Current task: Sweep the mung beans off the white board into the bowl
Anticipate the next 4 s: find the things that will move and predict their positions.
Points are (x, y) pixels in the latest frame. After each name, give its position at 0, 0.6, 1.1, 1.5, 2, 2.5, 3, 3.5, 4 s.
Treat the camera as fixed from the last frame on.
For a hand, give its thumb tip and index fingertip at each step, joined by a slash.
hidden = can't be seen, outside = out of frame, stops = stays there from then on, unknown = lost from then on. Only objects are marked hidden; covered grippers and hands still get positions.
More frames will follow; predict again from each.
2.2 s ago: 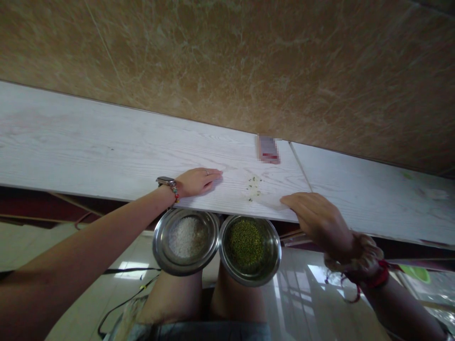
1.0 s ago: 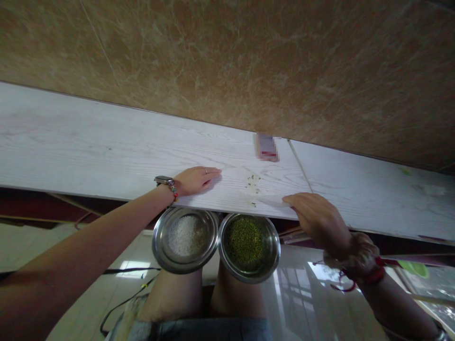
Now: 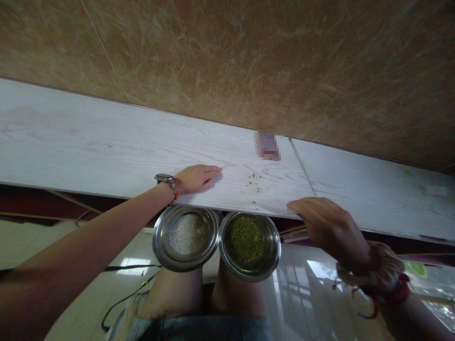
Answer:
thin translucent plastic scraper: (275, 205) (274, 204) (275, 213) (268, 182) (262, 182) (278, 183) (279, 186) (282, 190) (283, 199)
right hand: (302, 210)/(284, 211) (304, 212)/(285, 210) (304, 220)/(284, 218) (290, 186)/(274, 183) (282, 185)/(269, 185) (298, 190)/(287, 187) (300, 191)/(287, 188) (306, 198)/(289, 192) (313, 205)/(296, 202)

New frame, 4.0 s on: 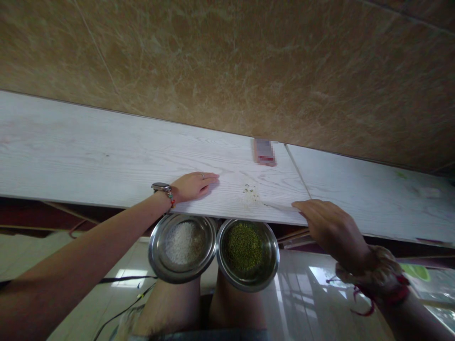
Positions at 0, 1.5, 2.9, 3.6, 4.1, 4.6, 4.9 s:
thin translucent plastic scraper: (279, 205) (275, 211) (258, 217) (251, 180) (254, 180) (259, 187) (263, 187)
scattered mung beans: (252, 193) (252, 194) (249, 192) (243, 182) (243, 183) (246, 187) (248, 190)
left hand: (209, 187)/(217, 183) (209, 187)/(217, 183) (209, 187)/(217, 183) (207, 183)/(212, 174) stops
right hand: (308, 211)/(291, 207) (303, 219)/(286, 214) (281, 222)/(269, 221) (269, 184)/(255, 181) (276, 183)/(261, 183) (281, 191)/(265, 189) (287, 190)/(272, 188)

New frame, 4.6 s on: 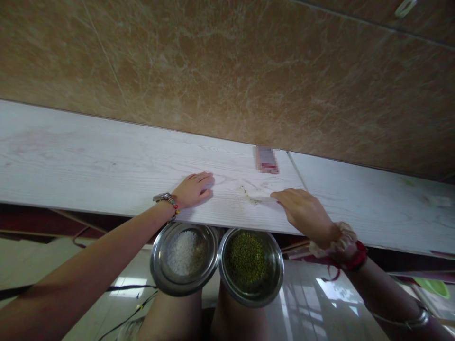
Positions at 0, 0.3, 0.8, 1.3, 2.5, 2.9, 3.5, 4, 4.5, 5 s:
thin translucent plastic scraper: (262, 196) (266, 196) (275, 209) (274, 221) (264, 208) (261, 210) (267, 221) (266, 222) (268, 229) (262, 225)
right hand: (284, 200)/(268, 198) (290, 200)/(275, 197) (301, 216)/(284, 211) (302, 230)/(285, 226) (288, 213)/(273, 210) (288, 217)/(270, 215) (292, 231)/(279, 230) (290, 234)/(277, 232) (296, 237)/(279, 236) (287, 231)/(271, 232)

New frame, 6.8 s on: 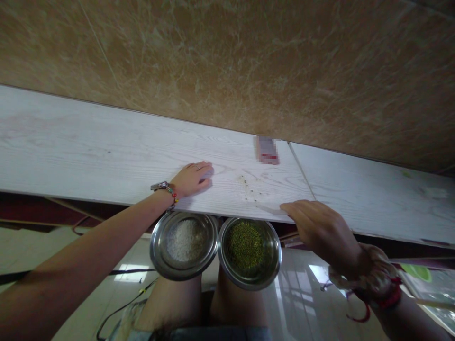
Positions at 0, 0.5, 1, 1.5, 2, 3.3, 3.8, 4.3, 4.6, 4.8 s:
thin translucent plastic scraper: (268, 206) (269, 204) (272, 209) (273, 209) (270, 204) (255, 196) (259, 201) (265, 208) (265, 208) (264, 214)
right hand: (296, 211)/(280, 210) (297, 211)/(279, 209) (300, 217)/(283, 213) (302, 218)/(285, 213) (297, 211)/(281, 208) (281, 201)/(264, 200) (288, 204)/(269, 204) (295, 215)/(279, 221) (291, 216)/(277, 220) (288, 220)/(277, 226)

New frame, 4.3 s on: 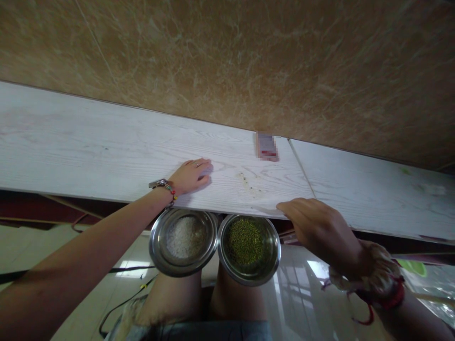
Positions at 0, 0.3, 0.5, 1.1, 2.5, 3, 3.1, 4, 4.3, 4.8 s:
thin translucent plastic scraper: (265, 206) (265, 205) (265, 211) (262, 186) (262, 197) (266, 200) (266, 202) (267, 194) (272, 188) (271, 193)
left hand: (208, 177)/(213, 168) (208, 177)/(212, 168) (208, 176)/(213, 168) (208, 177)/(213, 169) (208, 177)/(212, 168) (208, 177)/(213, 168) (208, 176)/(212, 168) (211, 183)/(217, 177) stops
right hand: (295, 212)/(279, 218) (291, 213)/(277, 218) (289, 217)/(278, 224) (285, 190)/(269, 187) (291, 201)/(272, 200) (296, 206)/(277, 206) (297, 208)/(279, 209) (295, 201)/(277, 198) (297, 194)/(282, 190) (296, 199)/(281, 196)

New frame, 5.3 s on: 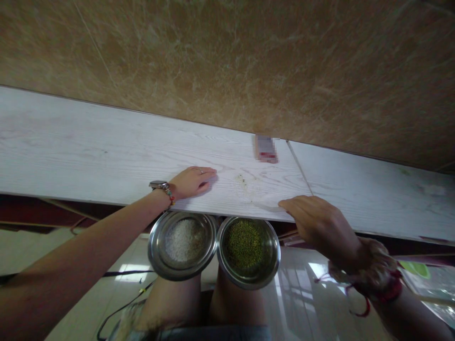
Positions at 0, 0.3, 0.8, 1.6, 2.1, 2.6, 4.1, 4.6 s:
right hand: (297, 209)/(278, 208) (298, 210)/(277, 208) (297, 209)/(279, 210) (297, 210)/(280, 213) (298, 215)/(282, 219) (298, 216)/(284, 222) (299, 214)/(280, 213) (294, 212)/(276, 212)

